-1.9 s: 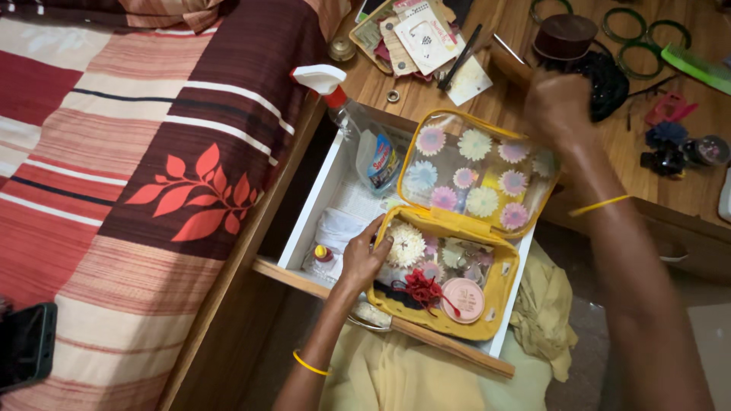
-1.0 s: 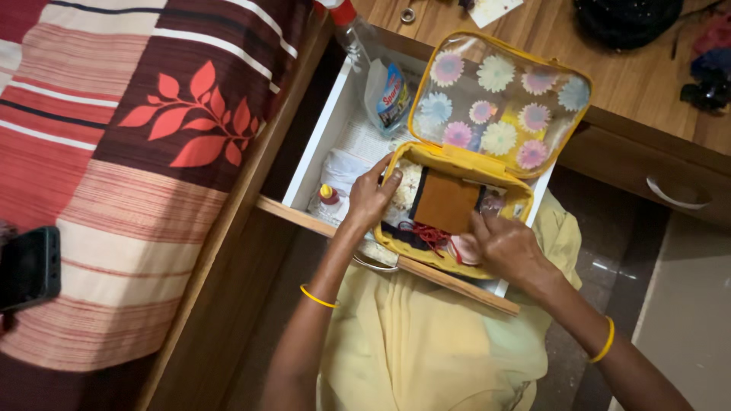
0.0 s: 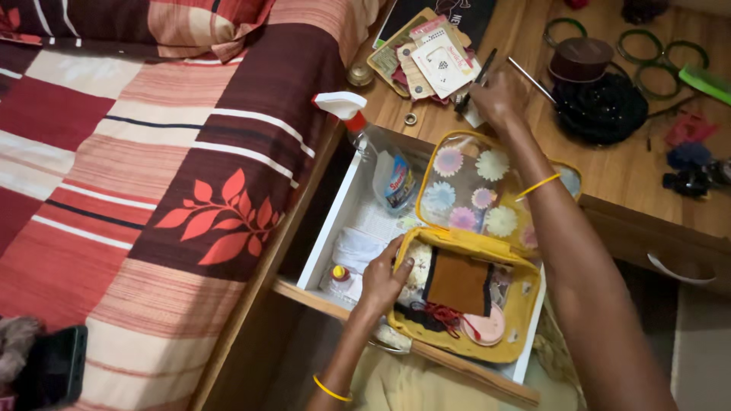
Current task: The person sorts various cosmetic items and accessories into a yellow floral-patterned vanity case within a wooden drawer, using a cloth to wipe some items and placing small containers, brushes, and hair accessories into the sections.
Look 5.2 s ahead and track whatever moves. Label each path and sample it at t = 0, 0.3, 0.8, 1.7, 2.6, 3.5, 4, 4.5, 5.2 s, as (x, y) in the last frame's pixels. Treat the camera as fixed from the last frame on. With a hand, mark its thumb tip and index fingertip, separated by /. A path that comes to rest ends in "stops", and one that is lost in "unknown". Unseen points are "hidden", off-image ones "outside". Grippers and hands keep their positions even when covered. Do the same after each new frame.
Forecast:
black makeup pencil: (476, 80) (479, 84) (484, 132) (426, 327) (432, 327) (433, 321) stops
round maroon powder jar with purple lid: (580, 59) (580, 59) (580, 59) (580, 59) (580, 59) (580, 59) (578, 61) (568, 60) (417, 268)
left hand: (411, 261)/(402, 236) (412, 261)/(400, 234) (411, 258)/(402, 234) (402, 251)/(399, 235) (402, 254)/(399, 239) (402, 254)/(401, 236) (406, 251)/(396, 226) (404, 251)/(399, 232) (392, 242)/(401, 233)
right hand: (470, 85)/(487, 94) (465, 88)/(483, 85) (490, 163)/(492, 159) (449, 336)/(448, 328) (469, 343)/(463, 337) (549, 195)/(548, 186) (554, 62)/(595, 41) (561, 82)/(585, 57) (409, 291)/(423, 242)

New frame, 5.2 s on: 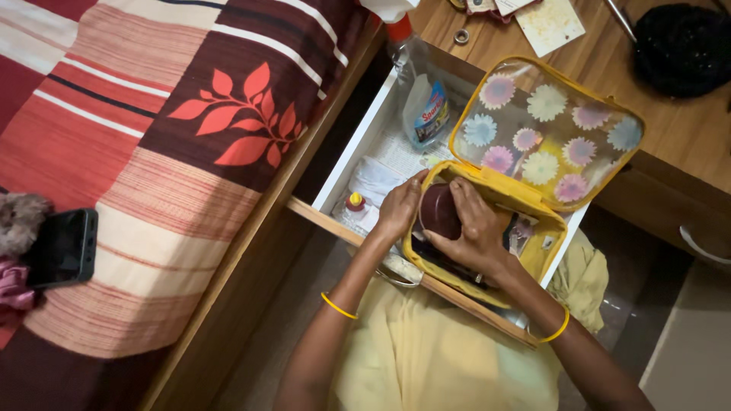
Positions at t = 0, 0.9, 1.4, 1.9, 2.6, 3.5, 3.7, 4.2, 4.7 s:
round maroon powder jar with purple lid: (441, 210) (444, 204) (458, 206) stops
blue and black flower hair clips: outside outside outside outside outside (519, 232) (524, 232) (556, 227) (556, 227)
small round jar of colourful beads: hidden hidden hidden hidden hidden outside outside outside (604, 211)
left hand: (417, 180)/(426, 172) (430, 204)/(423, 170) (443, 209)/(434, 159) (444, 209)/(437, 162) (445, 211)/(442, 162) (442, 207)/(437, 162) (440, 206)/(436, 163) (441, 206)/(439, 163) (446, 204)/(443, 160)
right hand: (428, 232)/(452, 184) (444, 235)/(460, 203) (648, 154)/(667, 144) outside outside (525, 247)/(521, 223) (530, 233)/(529, 217) outside (584, 220)/(601, 196)

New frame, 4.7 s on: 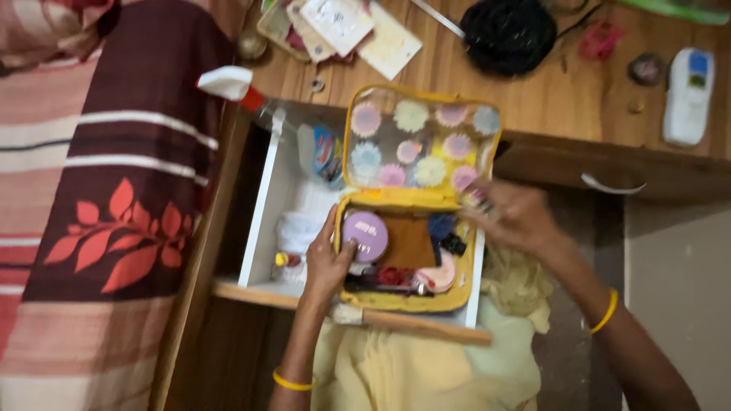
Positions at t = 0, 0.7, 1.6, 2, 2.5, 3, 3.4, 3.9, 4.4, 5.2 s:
small round jar of colourful beads: (476, 199) (408, 223) (411, 216) stops
small round jar with dark contents: (645, 70) (645, 70) (599, 74) (437, 238) (440, 247) (444, 256) stops
pink claw hair clip: (600, 40) (600, 40) (600, 40) (600, 40) (600, 40) (600, 40) (600, 40) (600, 40) (598, 32) (448, 193)
left hand: (354, 241)/(334, 204) (348, 241)/(328, 204) (361, 241)/(333, 198) (357, 247)/(348, 204) (354, 247)/(349, 209) (352, 246)/(350, 211) (354, 244)/(351, 210) (353, 244)/(348, 210) (354, 242)/(351, 207) (356, 234)/(350, 199)
right hand: (468, 211)/(473, 185) (433, 233)/(426, 217) (584, 89)/(594, 75) (438, 252)/(434, 220) (439, 267)/(432, 238) (601, 118)/(603, 119) (578, 126)/(580, 133) (455, 231)/(447, 216) (591, 56)/(590, 59) (465, 209)/(458, 193)

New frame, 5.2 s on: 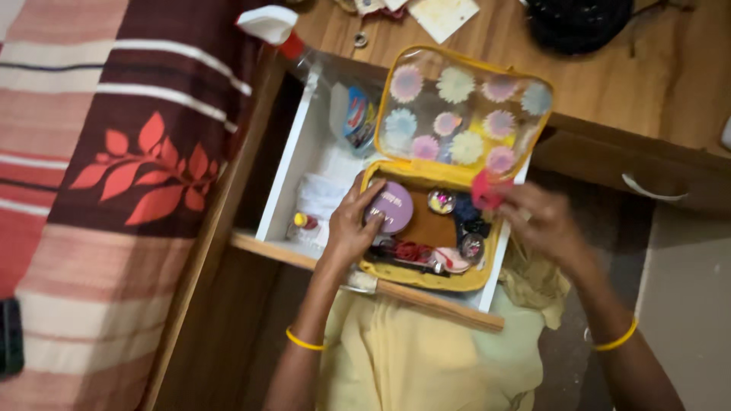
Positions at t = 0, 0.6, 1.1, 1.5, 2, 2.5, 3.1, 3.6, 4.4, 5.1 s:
pink claw hair clip: (488, 191) (425, 256) (413, 264) (411, 260) (413, 261) (413, 261) (413, 261) (413, 261) (413, 261) (391, 244)
thin black hairpins: (653, 11) (653, 11) (653, 11) (653, 11) (677, 1) (653, 36) (654, 45) (538, 134) (487, 187) (447, 228)
left hand: (381, 217)/(381, 180) (380, 216)/(374, 171) (382, 217)/(374, 173) (382, 215)/(374, 171) (377, 223)/(374, 178) (378, 221)/(379, 176) (375, 221)/(373, 177) (376, 218)/(369, 173) (359, 199)/(350, 166) (418, 246)/(421, 244)
right hand: (500, 210)/(496, 192) (438, 257)/(434, 240) (425, 257)/(422, 252) (421, 251)/(421, 239) (642, 41)/(646, 28) (638, 64)/(639, 65) (649, 52)/(668, 71) (549, 163)/(546, 155) (398, 268)/(407, 256) (456, 231)/(463, 218)

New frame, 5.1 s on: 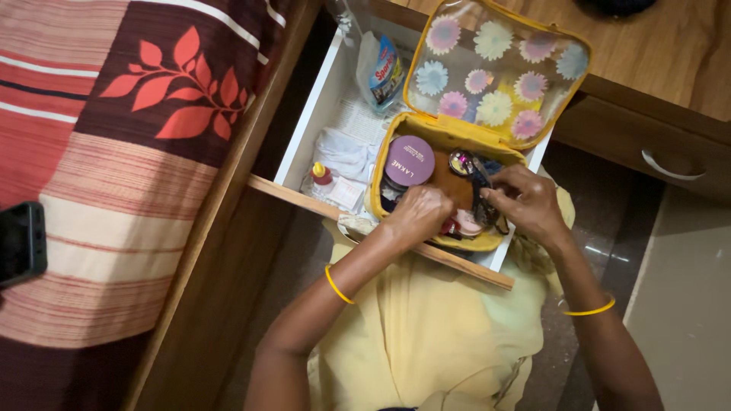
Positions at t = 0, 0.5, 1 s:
pink claw hair clip: (426, 196) (413, 175) (426, 185)
left hand: (443, 209)/(446, 207) (402, 166)/(398, 158) (416, 175)/(411, 168)
right hand: (485, 194)/(494, 183) (442, 224)/(448, 211) (427, 231)/(426, 220)

